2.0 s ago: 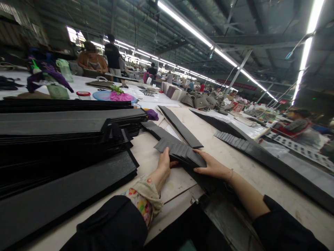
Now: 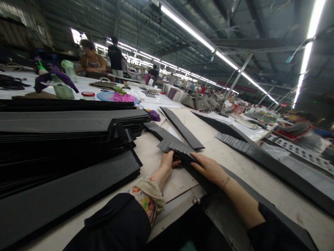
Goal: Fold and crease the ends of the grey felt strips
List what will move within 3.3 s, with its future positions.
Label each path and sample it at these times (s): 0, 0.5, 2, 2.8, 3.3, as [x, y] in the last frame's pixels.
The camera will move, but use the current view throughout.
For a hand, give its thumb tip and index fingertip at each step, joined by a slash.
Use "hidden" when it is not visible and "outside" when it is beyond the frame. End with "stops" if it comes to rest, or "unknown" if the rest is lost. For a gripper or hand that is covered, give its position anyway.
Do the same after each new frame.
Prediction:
stack of grey felt strips: [217, 171] [219, 172] [216, 171] [219, 172] [215, 178]
left hand: [175, 151]/[176, 151] [179, 153]/[179, 151] [164, 149]/[167, 148] [186, 159]/[183, 156] [195, 162]/[192, 156]
right hand: [193, 164]/[189, 155] [189, 162]/[188, 153] [192, 163]/[186, 154] [188, 165]/[186, 157] [198, 156]/[195, 149]

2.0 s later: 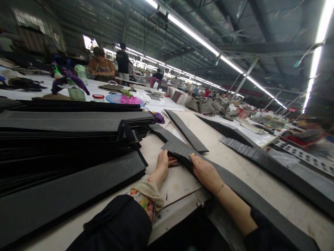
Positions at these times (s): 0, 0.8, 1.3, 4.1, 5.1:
stack of grey felt strips: [220, 174] [224, 176] [220, 182] [196, 131] [196, 130]
left hand: [169, 151]/[171, 149] [191, 161]/[187, 158] [200, 164]/[196, 159] unknown
right hand: [196, 166]/[190, 156] [193, 167]/[190, 159] [203, 159]/[200, 152] [200, 131]/[199, 130] [197, 130]/[200, 129]

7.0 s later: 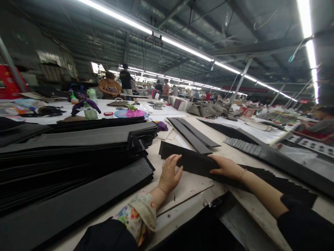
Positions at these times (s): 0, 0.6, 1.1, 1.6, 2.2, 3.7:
stack of grey felt strips: [211, 167] [210, 171] [212, 168] [207, 176] [216, 170] [221, 184]
right hand: [212, 171]/[206, 157] [211, 173]/[207, 159] [211, 167]/[210, 158] [210, 174]/[201, 158] [234, 167]/[232, 169] [199, 182]/[196, 165]

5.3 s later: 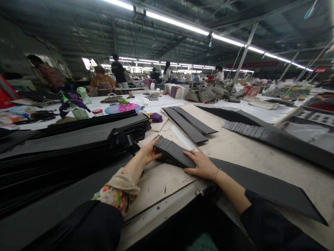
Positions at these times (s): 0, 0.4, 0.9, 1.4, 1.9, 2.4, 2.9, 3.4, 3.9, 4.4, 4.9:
stack of grey felt strips: [219, 169] [206, 164] [213, 164] [228, 147] [200, 128] [198, 129] [196, 128] [194, 130] stops
thin stack of grey felt strips: hidden [202, 169] [202, 169] [202, 169] [202, 169] [202, 169] [202, 169] [199, 166] [204, 172] [203, 194] [213, 173]
left hand: [164, 140]/[166, 144] [181, 150]/[179, 150] [180, 149]/[178, 149] [184, 126]/[182, 126] unknown
right hand: [187, 170]/[185, 152] [194, 158]/[193, 143] [248, 172]/[243, 171] [254, 148]/[249, 148] [203, 124]/[203, 128] [198, 126]/[199, 130] [198, 131]/[201, 129] [193, 165]/[193, 156] [196, 166]/[195, 158] [217, 203]/[199, 186] [237, 168]/[232, 162]

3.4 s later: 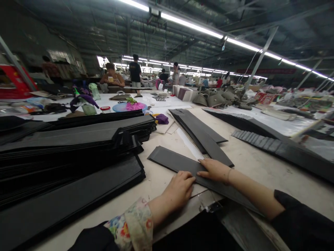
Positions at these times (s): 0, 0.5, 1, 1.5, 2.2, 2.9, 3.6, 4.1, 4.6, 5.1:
thin stack of grey felt strips: [204, 176] [210, 184] [209, 212] [220, 186] [213, 188] [216, 188] [220, 189] [221, 191] stops
left hand: [192, 188]/[197, 182] [184, 176]/[184, 191] [174, 169]/[181, 174] [171, 165]/[169, 163] [162, 159]/[166, 159] [162, 158]/[165, 159] [163, 160]/[164, 160] stops
right hand: [198, 174]/[198, 164] [202, 177]/[201, 168] [231, 234]/[207, 205] [250, 185]/[243, 177] [171, 185]/[175, 162] [172, 181]/[177, 159] [176, 184]/[180, 162] [177, 185]/[182, 162] stops

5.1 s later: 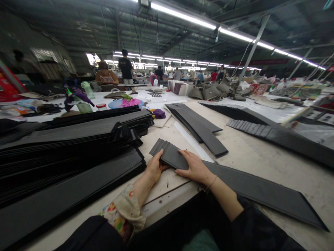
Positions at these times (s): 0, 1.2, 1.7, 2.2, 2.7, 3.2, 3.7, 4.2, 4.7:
thin stack of grey felt strips: [218, 175] [212, 163] [214, 138] [215, 118] [203, 116] [201, 117] [200, 120] [197, 117] [197, 117]
right hand: [177, 172]/[180, 151] [191, 160]/[189, 158] unknown

